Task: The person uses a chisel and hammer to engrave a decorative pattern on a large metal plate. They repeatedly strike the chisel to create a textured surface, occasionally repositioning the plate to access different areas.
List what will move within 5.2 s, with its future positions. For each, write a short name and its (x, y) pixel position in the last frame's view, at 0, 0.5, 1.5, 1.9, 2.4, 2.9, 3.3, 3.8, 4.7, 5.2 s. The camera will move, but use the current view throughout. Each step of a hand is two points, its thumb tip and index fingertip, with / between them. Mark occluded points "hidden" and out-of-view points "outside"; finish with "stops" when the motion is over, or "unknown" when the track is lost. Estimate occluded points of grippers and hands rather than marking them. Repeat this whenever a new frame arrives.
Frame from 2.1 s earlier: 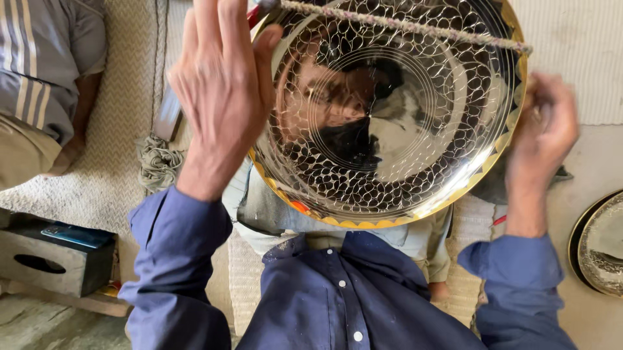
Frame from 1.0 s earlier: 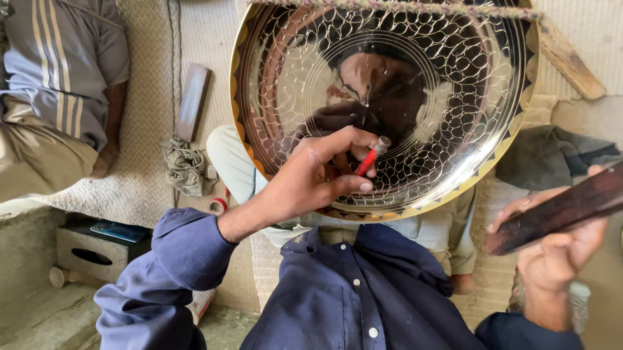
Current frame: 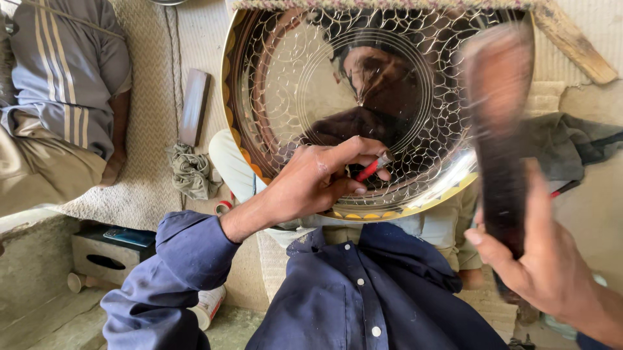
small red-handled chisel: (371, 168) (356, 161) (365, 170) (365, 167) (365, 166) (368, 165) (367, 168) (368, 166) (370, 166) (382, 157)
dark wooden mallet bar: (500, 156) (474, 160) (580, 209) (562, 118) (566, 121) (493, 126) (477, 147) (528, 127) (494, 145) (524, 196)
left hand: (360, 188)/(382, 149) (358, 181)/(359, 142) (357, 184)/(370, 149) (358, 183)/(369, 149) (358, 181)/(367, 153) (362, 184)/(373, 154) (361, 182)/(372, 150) (361, 183)/(373, 149) (361, 183)/(374, 149) (372, 182)/(387, 140)
right hand: (471, 243)/(496, 169) (477, 236)/(515, 163) (509, 216)/(531, 181) (512, 193)/(529, 165) (507, 210)/(508, 183) (497, 207)/(497, 142) (501, 208)/(514, 147) (502, 211)/(507, 152) (498, 214)/(495, 155) (451, 204)/(519, 184)

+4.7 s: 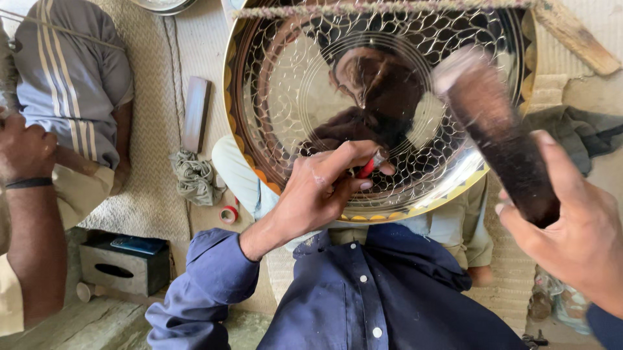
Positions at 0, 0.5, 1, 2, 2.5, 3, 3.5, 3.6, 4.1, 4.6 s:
small red-handled chisel: (370, 165) (381, 156) (389, 174) (382, 179) (387, 177) (382, 180) (346, 135) (353, 151) (383, 181) (384, 183)
dark wooden mallet bar: (498, 138) (532, 188) (543, 245) (444, 166) (515, 149) (459, 173) (563, 233) (545, 219) (537, 184) (455, 194)
left hand: (361, 183)/(373, 148) (373, 182)/(386, 138) (377, 190)/(403, 162) (379, 193)/(403, 162) (378, 191)/(406, 162) (377, 191)/(408, 163) (355, 158)/(352, 122) (359, 172)/(357, 133) (367, 197)/(394, 159) (373, 201)/(396, 164)
right hand: (505, 209)/(499, 149) (456, 199)/(527, 176) (500, 215)/(531, 207) (486, 197)/(516, 152) (496, 202)/(525, 156) (506, 199)/(533, 159) (478, 206)/(523, 186) (467, 203)/(520, 174) (501, 248)/(516, 204) (482, 240)/(498, 180)

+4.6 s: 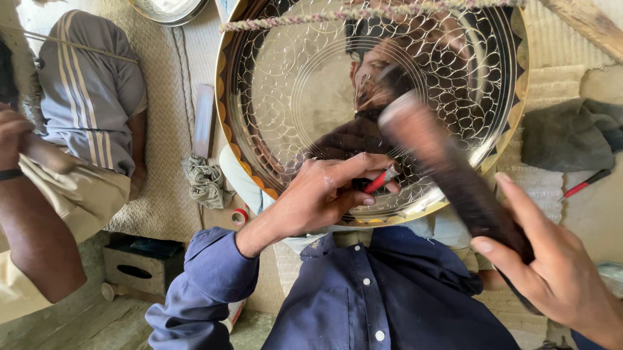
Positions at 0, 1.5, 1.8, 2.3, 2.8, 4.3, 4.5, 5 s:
small red-handled chisel: (380, 180) (380, 169) (378, 174) (382, 174) (385, 175) (394, 182) (394, 192) (393, 191)
dark wooden mallet bar: (458, 190) (488, 161) (440, 177) (449, 181) (481, 172) (533, 187) (549, 223) (450, 182)
left hand: (370, 198)/(391, 160) (371, 192)/(384, 152) (374, 192)/(390, 149) (376, 194)/(393, 156) (375, 193)/(394, 153) (386, 203)/(407, 164) (385, 211)/(412, 174) (381, 206)/(413, 177)
right hand: (487, 239)/(503, 174) (480, 229)/(490, 161) (482, 231)/(498, 164) (488, 223)/(498, 158) (490, 221)/(507, 153) (469, 218)/(482, 194) (508, 254)/(537, 214) (471, 240)/(502, 201)

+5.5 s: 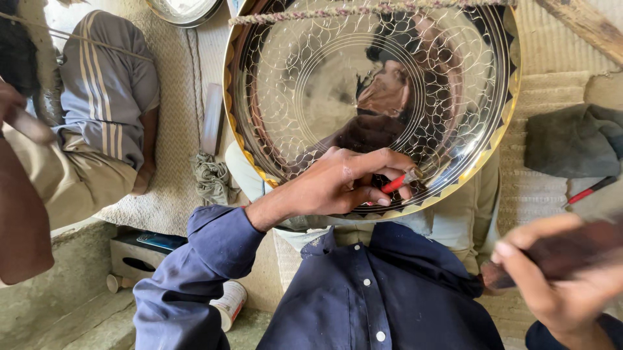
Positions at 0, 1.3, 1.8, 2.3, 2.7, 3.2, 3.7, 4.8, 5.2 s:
dark wooden mallet bar: (565, 253) (470, 167) (454, 186) (462, 188) (460, 188) (474, 198) (491, 188) (469, 195) (587, 216)
left hand: (388, 204)/(412, 167) (390, 202)/(418, 167) (386, 201)/(414, 167) (386, 202)/(412, 178) (385, 203)/(417, 173) (383, 206)/(417, 179) (384, 195)/(414, 164) (390, 198)/(409, 168) (390, 196)/(412, 158)
right hand: (504, 240)/(523, 230) (496, 229)/(524, 194) (490, 232)/(519, 187) (501, 224)/(530, 178) (498, 225)/(514, 191) (507, 230)/(542, 194) (493, 227)/(531, 196) (492, 236)/(520, 187) (522, 226)/(545, 220)

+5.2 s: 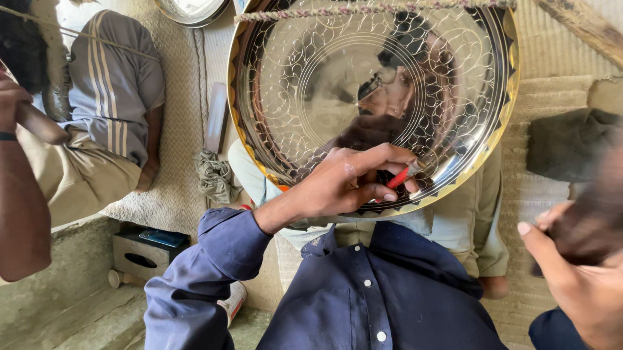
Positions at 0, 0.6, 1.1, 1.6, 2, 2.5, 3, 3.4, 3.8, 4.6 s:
small red-handled chisel: (401, 176) (406, 177) (402, 182) (402, 185) (407, 181) (403, 187) (380, 148) (396, 177) (399, 181) (395, 182)
dark wooden mallet bar: (589, 219) (523, 175) (475, 190) (478, 188) (575, 157) (479, 189) (556, 241) (558, 191) (584, 236) (456, 173)
left hand: (392, 196)/(415, 159) (394, 198)/(418, 163) (395, 198)/(422, 160) (398, 202)/(418, 168) (398, 204)/(417, 171) (398, 204)/(422, 168) (382, 172)/(384, 129) (389, 193)/(406, 156) (391, 198)/(413, 163) (390, 198)/(413, 162)
right hand: (524, 228)/(547, 223) (510, 223)/(547, 172) (509, 228)/(525, 178) (508, 227)/(533, 191) (511, 220)/(536, 194) (518, 223)/(533, 166) (474, 215)/(541, 190) (477, 216)/(508, 199) (524, 227)/(544, 224) (496, 206)/(515, 174)

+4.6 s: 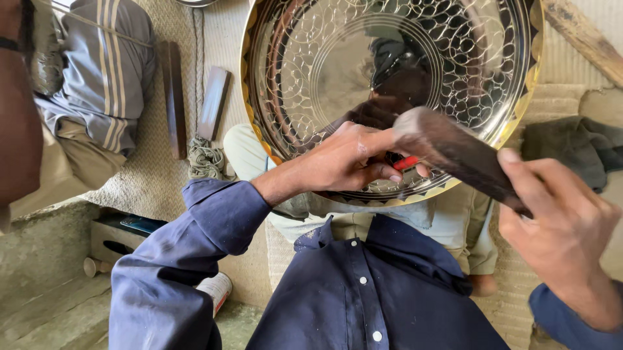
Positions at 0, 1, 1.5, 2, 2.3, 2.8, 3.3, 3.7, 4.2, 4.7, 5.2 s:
dark wooden mallet bar: (465, 158) (507, 149) (520, 154) (497, 168) (581, 223) (551, 156) (572, 139) (568, 141) (574, 146) (490, 164) (492, 171)
left hand: (399, 180)/(429, 141) (403, 179)/(434, 142) (403, 177)/(435, 149) (404, 176)/(431, 139) (398, 176)/(434, 148) (395, 173)/(436, 146) (394, 171)/(437, 145) (399, 174)/(440, 145) (400, 174)/(439, 143) (402, 174)/(435, 151) (400, 176)/(426, 152)
right hand: (503, 194)/(529, 160) (521, 187)/(551, 144) (531, 199)/(544, 155) (521, 199)/(543, 156) (524, 209)/(562, 180) (499, 196)/(551, 146) (507, 189)/(554, 151) (504, 185)/(541, 155) (509, 185)/(531, 153) (536, 199)/(551, 150) (541, 207)/(552, 161)

